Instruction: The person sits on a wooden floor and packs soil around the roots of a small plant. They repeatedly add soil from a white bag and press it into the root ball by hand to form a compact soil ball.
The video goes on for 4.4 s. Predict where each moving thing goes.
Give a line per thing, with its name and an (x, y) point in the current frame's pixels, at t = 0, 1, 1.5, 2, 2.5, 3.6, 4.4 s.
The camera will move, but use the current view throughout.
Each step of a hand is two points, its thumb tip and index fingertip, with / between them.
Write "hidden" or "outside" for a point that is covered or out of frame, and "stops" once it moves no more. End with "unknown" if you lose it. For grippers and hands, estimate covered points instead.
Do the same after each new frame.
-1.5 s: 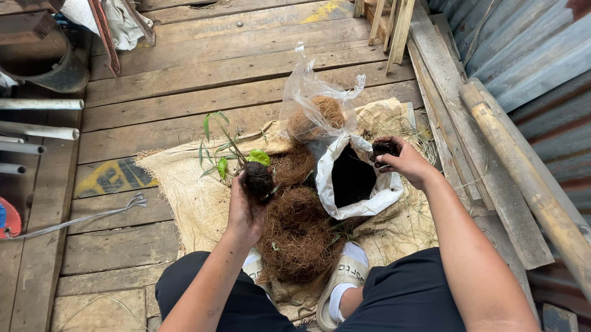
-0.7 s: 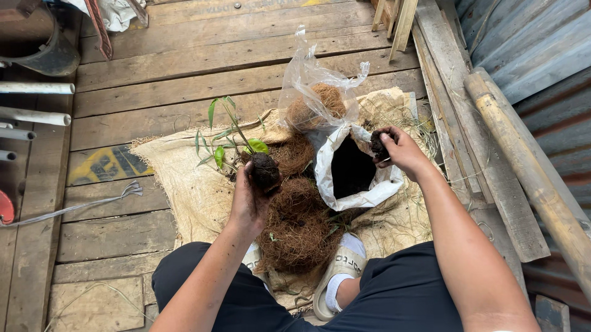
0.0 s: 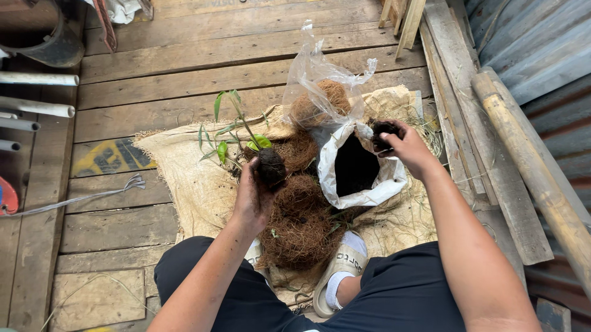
small plant with soil root ball: (270, 168) (296, 172) (291, 169) (283, 175) (283, 174) (282, 180) (253, 203)
handful of dark soil: (385, 136) (323, 149) hidden hidden hidden hidden hidden
left hand: (252, 157)/(272, 155) (281, 161)/(292, 153) (279, 165)/(286, 152) (267, 169)/(282, 156) (263, 165)/(289, 155) (257, 164)/(284, 164) (223, 201)/(241, 171)
right hand: (382, 135)/(383, 125) (326, 148)/(320, 133) (293, 181)/(297, 157) (288, 183)/(285, 161) (289, 226)/(294, 172) (293, 187)/(285, 159) (265, 186)/(249, 183)

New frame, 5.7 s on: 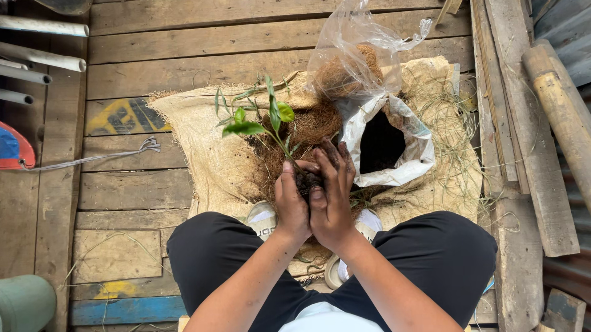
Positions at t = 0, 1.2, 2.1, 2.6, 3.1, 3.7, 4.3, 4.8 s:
small plant with soil root ball: (306, 181) (307, 178) (308, 169) (299, 179) (293, 186) (296, 178) (290, 163) (324, 159)
left hand: (284, 167)/(312, 171) (290, 160)/(311, 164) (276, 161)/(303, 153) (274, 158)/(297, 153) (285, 166)/(293, 161) (280, 162)/(286, 157) (259, 162)/(281, 138) (292, 169)/(307, 147)
right hand: (316, 188)/(316, 151) (325, 169)/(323, 135) (333, 161)/(320, 136) (321, 176)/(311, 144) (295, 203)/(307, 141) (294, 199)/(304, 154) (306, 165)/(309, 148) (339, 150)/(328, 136)

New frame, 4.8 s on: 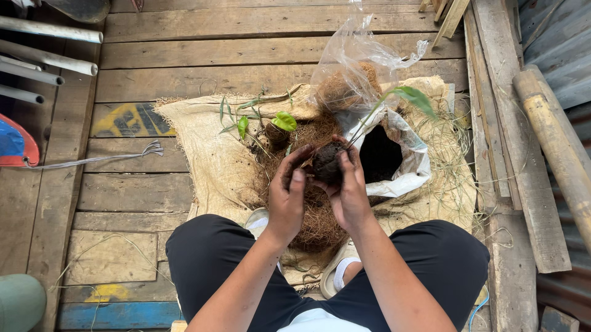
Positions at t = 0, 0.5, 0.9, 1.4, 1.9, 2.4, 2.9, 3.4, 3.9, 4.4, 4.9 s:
small plant with soil root ball: (329, 163) (331, 179) (327, 187) (336, 187) (332, 195) (310, 196) (299, 191) (291, 179) (297, 183) (310, 197) (314, 178)
left hand: (298, 170)/(312, 151) (317, 173)/(323, 158) (314, 181)/(319, 172) (323, 192)/(315, 149) (301, 218)/(310, 145) (264, 176)/(316, 152) (255, 161)/(295, 168) (255, 155)/(290, 156) (258, 161)/(295, 167) (287, 169)/(311, 184) (297, 163)/(314, 162)
right hand: (343, 155)/(332, 142) (353, 163)/(330, 155) (343, 171)/(326, 166) (365, 178)/(334, 164) (334, 198)/(326, 175) (331, 192)/(329, 145) (332, 182)/(326, 150) (346, 171)/(331, 149) (341, 186)/(321, 157) (336, 203)/(326, 162) (363, 160)/(343, 140)

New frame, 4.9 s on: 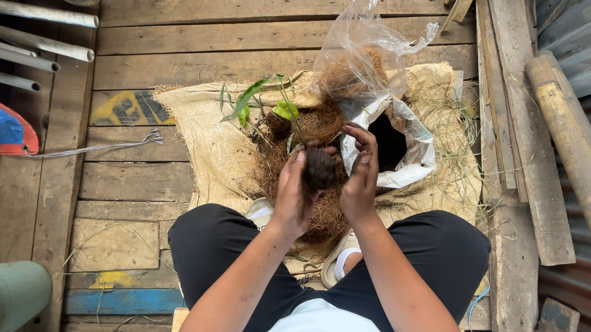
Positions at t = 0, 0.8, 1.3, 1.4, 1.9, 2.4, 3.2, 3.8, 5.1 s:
small plant with soil root ball: (318, 169) (305, 168) (287, 173) (288, 173) (289, 171) (292, 167) (294, 175) (296, 179) (294, 173)
left hand: (300, 154)/(317, 153) (278, 150)/(298, 150) (259, 148)/(289, 154) (262, 148)/(291, 154) (261, 149)/(290, 154) (266, 143)/(289, 141) (270, 151)/(293, 156) (249, 157)/(290, 157) (251, 159)/(295, 159)
right hand: (370, 152)/(348, 130) (353, 159)/(338, 140) (297, 190)/(300, 175) (299, 188)/(302, 178) (303, 187)/(303, 180) (307, 182)/(314, 163) (311, 183)/(326, 138) (302, 189)/(310, 165) (308, 189)/(302, 166)

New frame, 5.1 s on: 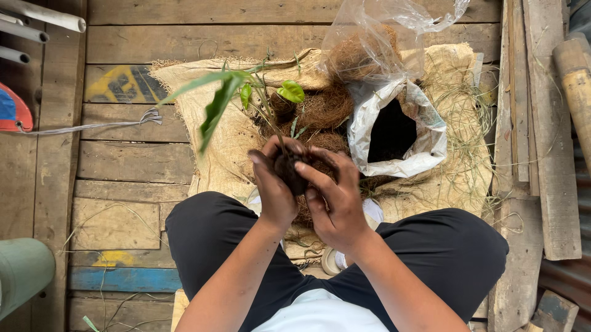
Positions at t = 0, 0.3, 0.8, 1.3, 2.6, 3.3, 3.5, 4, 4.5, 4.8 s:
small plant with soil root ball: (293, 171) (332, 152) (360, 164) (368, 168) (335, 178) (343, 177) (347, 172) (353, 171) (345, 179) (346, 173)
left hand: (246, 156)/(295, 153) (275, 163)/(319, 123) (345, 169)/(347, 145) (358, 207)/(359, 154) (319, 153)/(316, 147) (285, 141)/(277, 140) (285, 152)/(288, 141) (326, 194)/(319, 150) (337, 209)/(338, 157) (335, 203)/(333, 154)
right hand: (308, 188)/(302, 164) (321, 167)/(341, 130) (370, 157)/(359, 134) (353, 172)/(359, 145) (314, 196)/(321, 163) (320, 193)/(329, 161) (343, 178)/(337, 147) (375, 162)/(350, 144) (374, 163)/(347, 149) (366, 162)/(346, 147)

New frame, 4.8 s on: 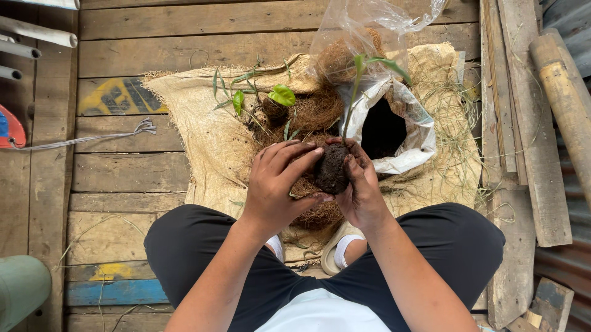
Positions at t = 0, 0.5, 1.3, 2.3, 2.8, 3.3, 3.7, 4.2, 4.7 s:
small plant with soil root ball: (333, 168) (326, 164) (328, 167) (306, 168) (288, 170) (282, 172) (275, 170) (266, 166) (249, 161)
left hand: (325, 199)/(319, 150) (328, 194)/(319, 149) (326, 203)/(321, 148) (328, 211)/(297, 140) (256, 147)/(289, 147) (256, 148)/(277, 151) (248, 147)/(271, 148) (225, 140)/(259, 141) (209, 140)/(237, 140)
right hand: (352, 156)/(334, 143) (343, 162)/(324, 137) (338, 170)/(327, 148) (323, 174)/(318, 152) (295, 182)/(301, 157) (294, 189)/(294, 158) (297, 196)/(290, 158) (292, 187)/(298, 169) (293, 202)/(290, 193)

